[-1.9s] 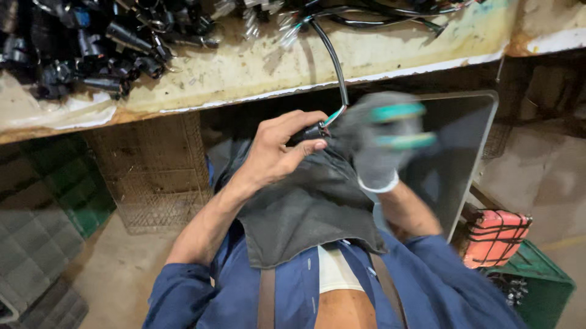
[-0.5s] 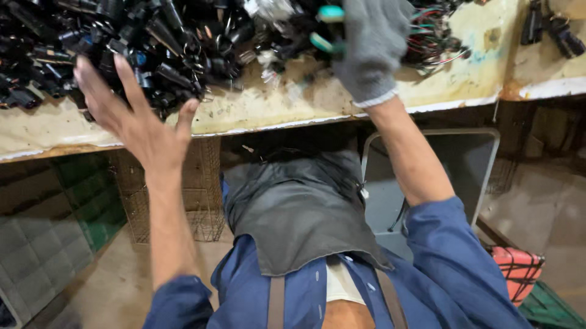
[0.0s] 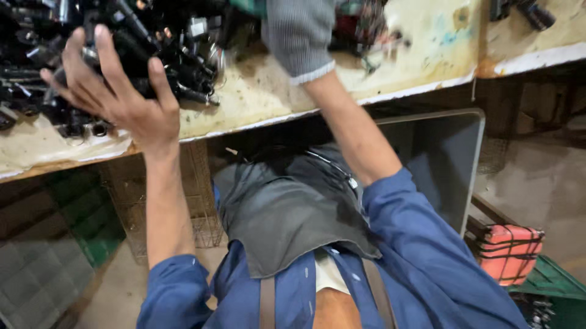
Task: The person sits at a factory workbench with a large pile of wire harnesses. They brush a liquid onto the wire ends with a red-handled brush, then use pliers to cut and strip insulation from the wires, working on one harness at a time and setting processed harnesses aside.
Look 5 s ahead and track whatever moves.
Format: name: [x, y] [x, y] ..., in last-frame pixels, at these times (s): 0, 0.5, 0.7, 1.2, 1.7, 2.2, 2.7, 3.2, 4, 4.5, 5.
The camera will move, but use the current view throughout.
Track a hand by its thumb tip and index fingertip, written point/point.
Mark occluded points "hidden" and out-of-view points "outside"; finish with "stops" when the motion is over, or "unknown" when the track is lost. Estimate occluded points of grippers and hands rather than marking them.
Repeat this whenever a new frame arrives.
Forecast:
teal-handled pliers: [252, 5] outside outside [334, 89] [315, 183] [440, 171] [382, 104] [352, 100] [307, 186] [392, 136] [332, 65]
black ignition switch: hidden [134, 85] [258, 160] [276, 160] [280, 164] [285, 174] [265, 170] [245, 166] hidden hidden hidden
black wire harness: hidden [303, 16] outside [270, 108] [200, 180] [223, 127] [325, 163] [305, 161] hidden hidden hidden
black ignition switch: hidden hidden hidden hidden hidden hidden hidden [176, 103] [280, 164] [291, 169] [274, 173]
black wire harness: hidden hidden hidden hidden hidden hidden hidden [324, 48] [300, 96] [292, 98] [323, 164]
black wire harness: hidden hidden hidden hidden hidden hidden hidden hidden [312, 101] [312, 101] [334, 87]
left hand: [153, 63]/[103, 31] [138, 113]/[118, 99] [245, 163]/[258, 128] [281, 171]/[287, 146] [298, 163]/[303, 149] [291, 181]/[297, 164] [274, 183]/[291, 152] [188, 110]/[181, 101] [298, 171]/[298, 146] [308, 178]/[305, 151] [291, 184]/[305, 157]
right hand: [276, 6]/outside outside outside [341, 99]/[348, 75] [307, 176]/[296, 164] [335, 170]/[341, 152] [366, 97]/[363, 83] [339, 104]/[351, 91] [304, 167]/[303, 156] [309, 141]/[310, 131] [337, 63]/[341, 51]

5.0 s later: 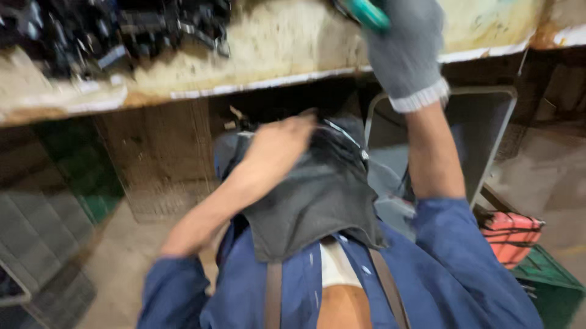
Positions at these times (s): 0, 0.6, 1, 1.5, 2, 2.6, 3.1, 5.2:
teal-handled pliers: [368, 13] [398, 80] [378, 45] [341, 141] [420, 107] [421, 50] [447, 54] [404, 44]
black ignition switch: [290, 137] [265, 140] hidden hidden hidden hidden hidden hidden
black wire harness: [339, 133] [324, 141] hidden hidden hidden hidden hidden hidden
black ignition switch: hidden [212, 60] [306, 143] [299, 139] [302, 159] [252, 145] hidden hidden
black wire harness: [385, 30] [407, 18] [348, 16] [290, 65] [289, 66] [313, 144] hidden hidden
black wire harness: [375, 33] [375, 33] [375, 33] [375, 33] [375, 33] [353, 22] [344, 30] hidden
left hand: [303, 152]/[321, 123] [254, 86]/[236, 61] [323, 161]/[325, 127] [311, 145]/[313, 119] [320, 174]/[318, 136] [216, 37]/[224, 3] [311, 120]/[327, 108] outside
right hand: [375, 10]/outside [382, 65]/[403, 45] [371, 53]/[386, 32] [320, 136]/[326, 126] [320, 124]/[325, 112] [393, 48]/[420, 37] [397, 60]/[404, 61] [391, 40]/[409, 25]

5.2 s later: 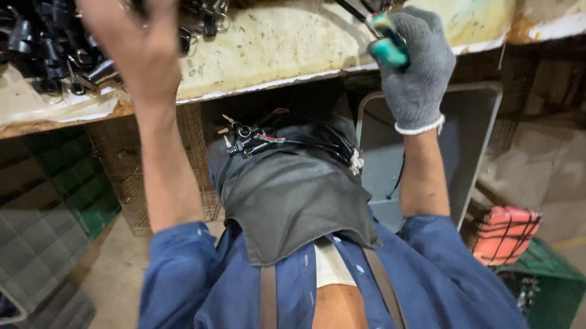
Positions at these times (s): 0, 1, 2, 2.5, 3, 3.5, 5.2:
teal-handled pliers: [389, 44] [352, 81] [414, 101] [383, 77] [364, 50] [427, 53] [330, 84]
black ignition switch: hidden [298, 114] [290, 144] hidden hidden hidden hidden
black wire harness: [353, 11] [293, 10] [255, 71] hidden hidden hidden hidden
black wire harness: hidden [353, 13] [346, 20] [343, 24] [335, 14] [363, 16] hidden
left hand: outside [305, 125]/[309, 104] [311, 152]/[306, 115] unknown
right hand: [377, 41]/[393, 25] [351, 79]/[360, 64] [319, 110]/[320, 101] [386, 63]/[389, 49] [368, 57]/[373, 33] [364, 70]/[372, 67] [345, 61]/[341, 36]

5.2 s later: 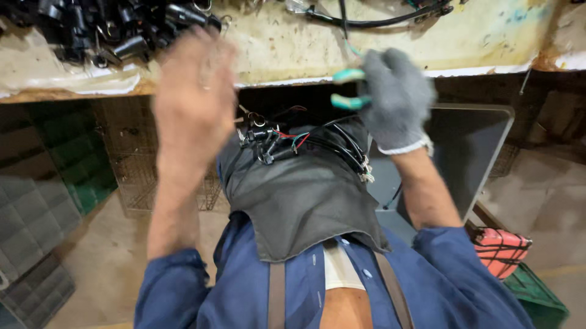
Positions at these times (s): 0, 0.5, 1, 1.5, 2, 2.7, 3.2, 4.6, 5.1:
teal-handled pliers: [353, 90] [369, 85] [389, 137] [425, 126] [387, 145] [427, 24] [381, 58] hidden [445, 22]
black ignition switch: hidden hidden [300, 125] [301, 134] [299, 139] [273, 142] hidden hidden hidden
black wire harness: [343, 16] [346, 20] [330, 56] [289, 57] [251, 80] [330, 164] hidden hidden hidden
black ignition switch: hidden hidden hidden hidden hidden hidden outside [335, 181] hidden
black wire harness: [375, 22] [375, 22] [375, 22] [375, 22] [375, 22] [375, 22] [367, 10] [362, 116] hidden
right hand: [372, 68]/[373, 43] [374, 75]/[383, 61] [349, 115]/[355, 115] [324, 133]/[328, 123] [333, 142]/[338, 132] [450, 33]/[454, 17] [389, 63]/[399, 53] unknown

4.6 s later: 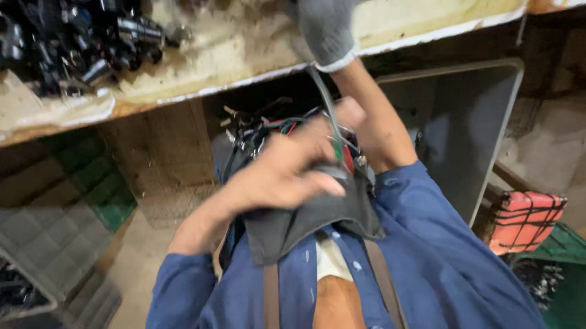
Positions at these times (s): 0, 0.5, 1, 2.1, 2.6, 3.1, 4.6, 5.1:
teal-handled pliers: hidden outside [355, 29] [410, 71] [359, 45] [346, 52] [353, 25] [365, 18]
black wire harness: hidden hidden outside [251, 71] hidden hidden hidden hidden
black wire harness: hidden hidden hidden [262, 17] [284, 41] [274, 23] hidden hidden
black wire harness: hidden hidden hidden hidden hidden hidden [262, 25] [282, 32]
left hand: [322, 185]/[340, 128] [245, 92]/[252, 61] unknown

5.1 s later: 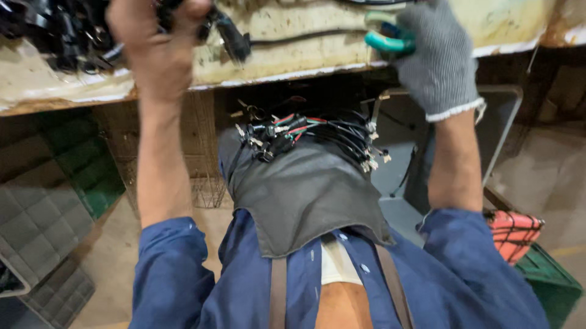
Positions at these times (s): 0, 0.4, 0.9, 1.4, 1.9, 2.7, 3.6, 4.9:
teal-handled pliers: [389, 33] [359, 67] [355, 24] [367, 126] [442, 65] [406, 34] [365, 45] [351, 131]
black ignition switch: hidden hidden [174, 30] [311, 131] [336, 149] hidden hidden hidden
black wire harness: [307, 36] [278, 39] [275, 14] [269, 62] [302, 84] hidden hidden hidden
black ignition switch: hidden hidden hidden hidden hidden hidden [263, 55] [308, 139]
black wire harness: hidden hidden hidden hidden hidden [316, 11] [306, 17] [286, 59]
right hand: [385, 50]/[401, 27] [353, 71]/[365, 55] [363, 37]/[366, 7] [359, 117]/[348, 116] [384, 86]/[386, 73] [405, 25]/outside [375, 50]/[383, 19] [343, 124]/[356, 105]

